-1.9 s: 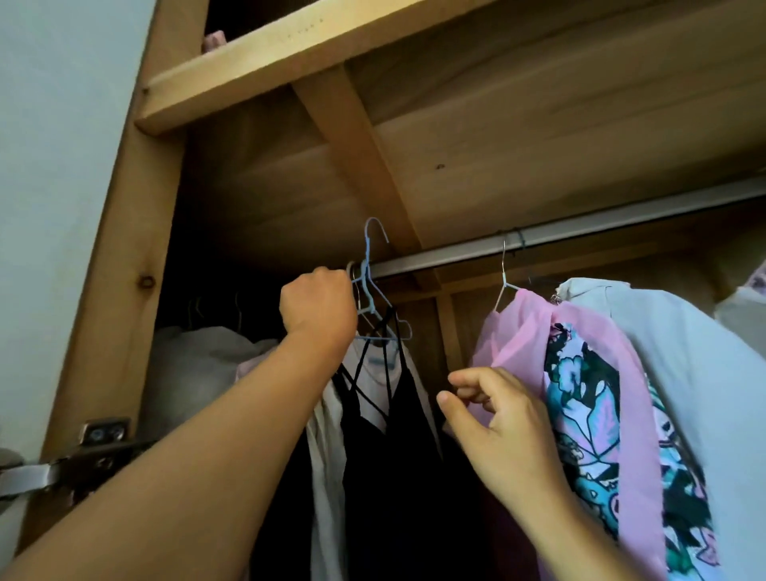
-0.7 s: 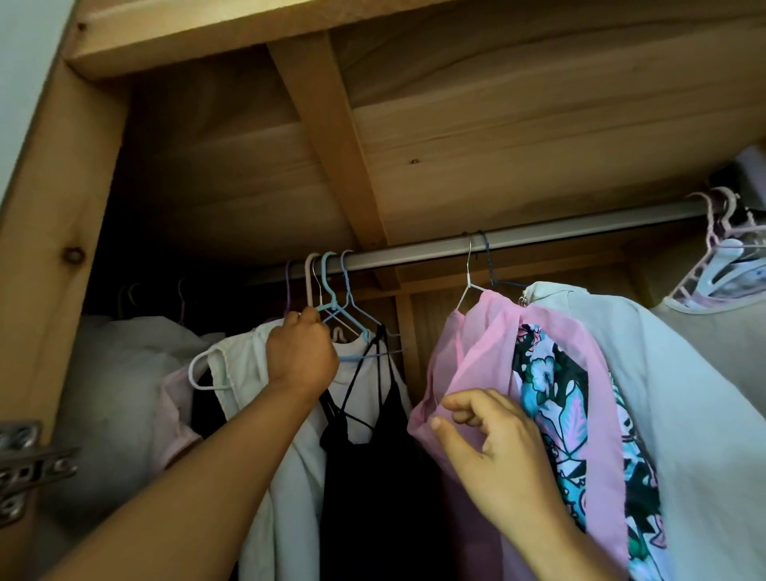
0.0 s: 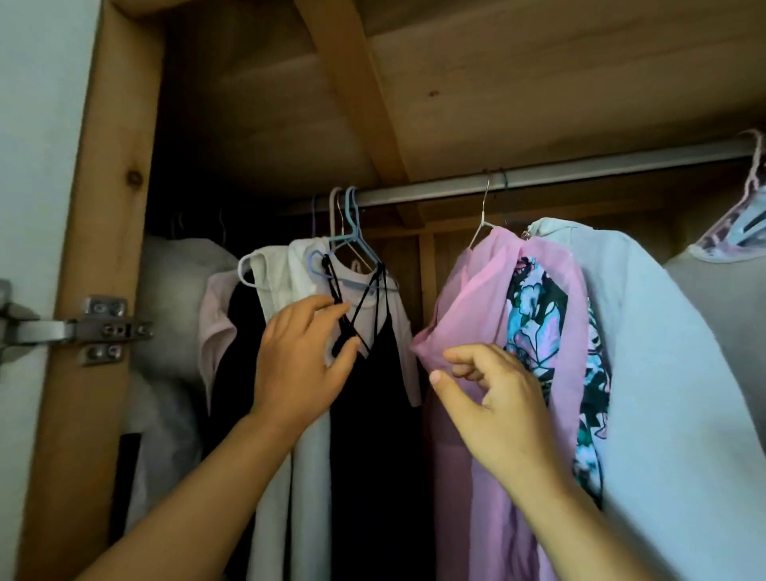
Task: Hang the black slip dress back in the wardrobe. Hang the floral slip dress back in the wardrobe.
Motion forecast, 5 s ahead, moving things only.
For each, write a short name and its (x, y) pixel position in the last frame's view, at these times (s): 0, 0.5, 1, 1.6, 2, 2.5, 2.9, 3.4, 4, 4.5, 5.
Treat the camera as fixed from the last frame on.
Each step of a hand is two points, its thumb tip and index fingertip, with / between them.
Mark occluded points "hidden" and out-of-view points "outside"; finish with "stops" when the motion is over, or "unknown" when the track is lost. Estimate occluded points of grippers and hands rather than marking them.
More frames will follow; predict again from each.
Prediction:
right hand: (435, 372)/(439, 357) outside unknown

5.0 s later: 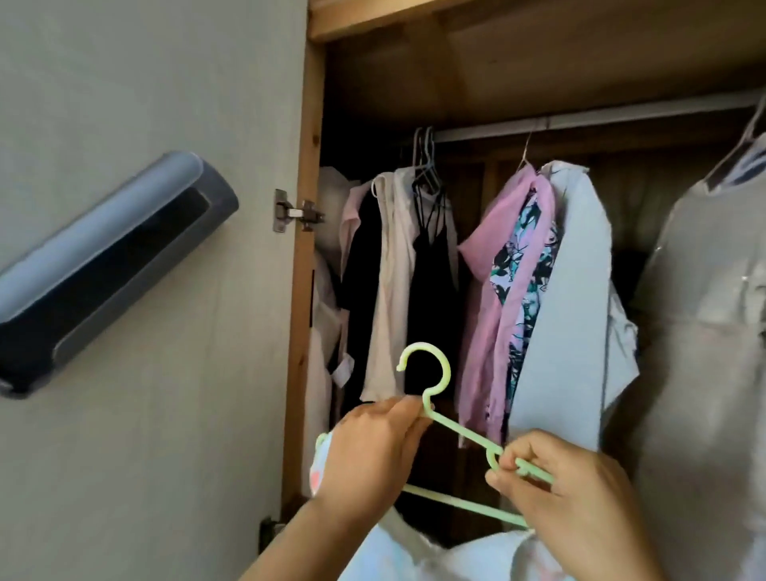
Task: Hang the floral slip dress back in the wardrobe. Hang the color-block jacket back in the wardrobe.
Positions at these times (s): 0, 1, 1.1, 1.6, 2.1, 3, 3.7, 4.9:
floral slip dress on green hanger: (449, 563) outside outside outside outside (736, 247) (672, 256) hidden
left hand: (430, 416)/(426, 415) (694, 300)/(717, 295) (682, 308)/(687, 303) (698, 275)/(710, 273) (737, 191)/(720, 161) (660, 205)/(657, 179) (679, 298)/(688, 282) unknown
right hand: (476, 480)/(486, 441) outside outside outside outside outside (700, 242)/(722, 225) unknown

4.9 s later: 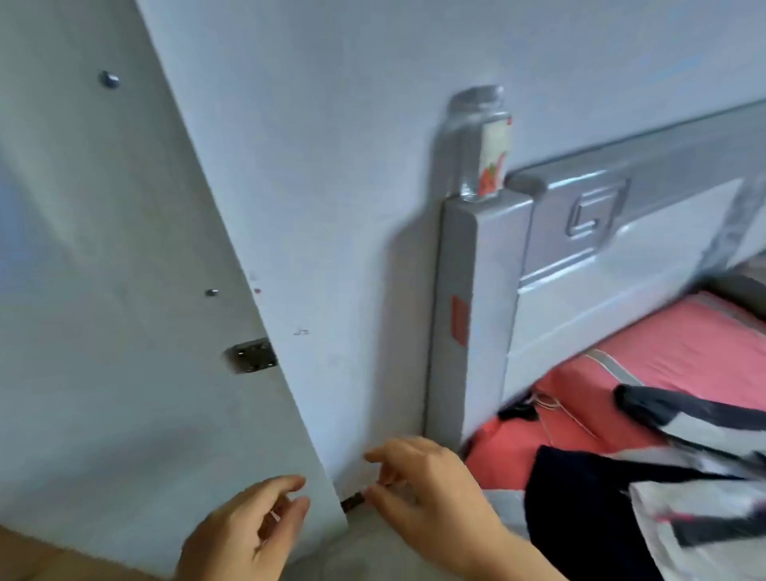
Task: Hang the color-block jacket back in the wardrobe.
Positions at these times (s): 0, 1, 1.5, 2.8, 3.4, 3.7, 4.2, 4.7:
color-block jacket on pink hanger: (700, 503) (700, 503) (700, 503) outside outside (649, 389) (330, 404) (65, 577)
left hand: (320, 506)/(321, 481) outside outside outside outside outside/(727, 158) unknown
right hand: (366, 491)/(353, 449) outside outside outside outside outside outside/(638, 126) (10, 416)/(141, 417)

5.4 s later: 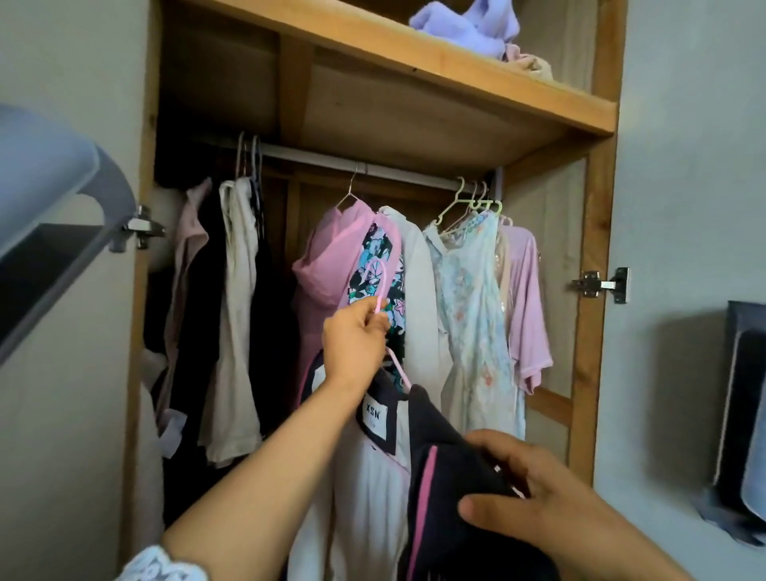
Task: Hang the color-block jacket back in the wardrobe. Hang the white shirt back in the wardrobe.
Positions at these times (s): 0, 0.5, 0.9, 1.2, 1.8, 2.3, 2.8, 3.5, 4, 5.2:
color-block jacket on pink hanger: (395, 503) (355, 387) (346, 329) (354, 300) (361, 288) (357, 320) (357, 320) hidden hidden hidden
left hand: (381, 315)/(385, 318) (337, 248)/(334, 228) (316, 270)/(316, 250) (336, 248)/(331, 230) (347, 228)/(345, 212) (349, 266)/(351, 253) (424, 440)/(427, 431) unknown
right hand: (450, 513)/(429, 450) (381, 319)/(363, 269) (372, 251)/(361, 216) (376, 226)/(364, 203) (366, 227)/(355, 208) (373, 277)/(382, 243) (486, 494)/(493, 466) unknown

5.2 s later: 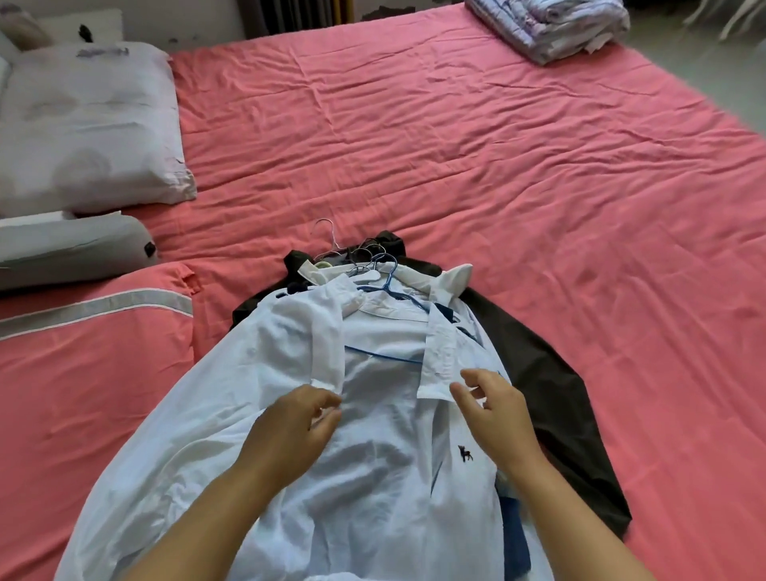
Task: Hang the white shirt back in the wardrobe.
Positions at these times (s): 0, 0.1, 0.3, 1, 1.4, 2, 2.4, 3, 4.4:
white shirt on blue hanger: (371, 443) (371, 443) (371, 443) (396, 396) (340, 479) hidden hidden hidden hidden
left hand: (339, 408)/(343, 398) (358, 381)/(358, 371) (378, 359)/(371, 346) (373, 311)/(354, 269) (195, 300)/(166, 252) unknown
right hand: (453, 383)/(457, 369) (453, 356)/(457, 345) (450, 335)/(457, 332) (475, 297)/(479, 326) (479, 295)/(475, 291) unknown

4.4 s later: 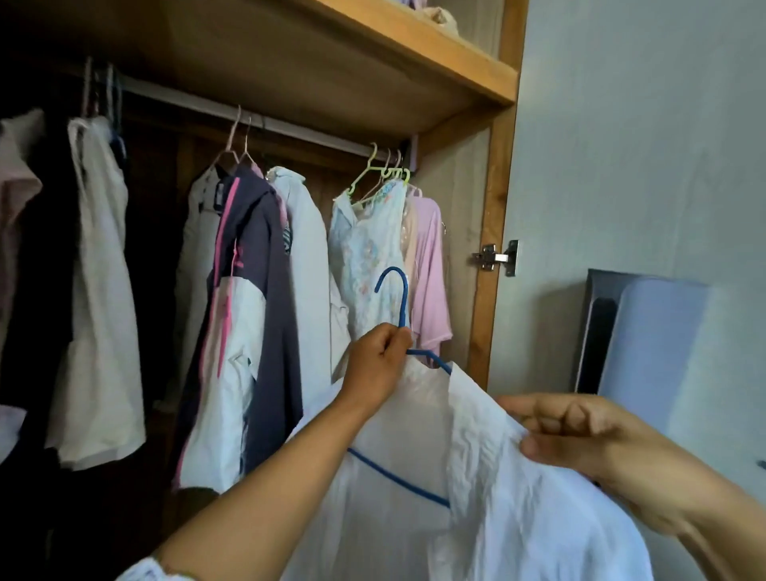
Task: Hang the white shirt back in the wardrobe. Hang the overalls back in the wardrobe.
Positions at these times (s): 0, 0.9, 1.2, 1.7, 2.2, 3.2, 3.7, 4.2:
white shirt on blue hanger: (431, 515) (440, 386) (369, 300) (325, 259) (309, 254) (312, 323) (312, 323) hidden
left hand: (403, 328)/(405, 349) (378, 264)/(372, 246) (330, 212)/(331, 189) (304, 183)/(306, 170) (287, 181)/(292, 168) (361, 396)/(369, 393) outside unknown
right hand: (514, 459)/(479, 421) (477, 291)/(469, 264) (391, 233)/(379, 219) (327, 197)/(320, 190) (295, 195)/(292, 193) (386, 383)/(382, 381) outside unknown

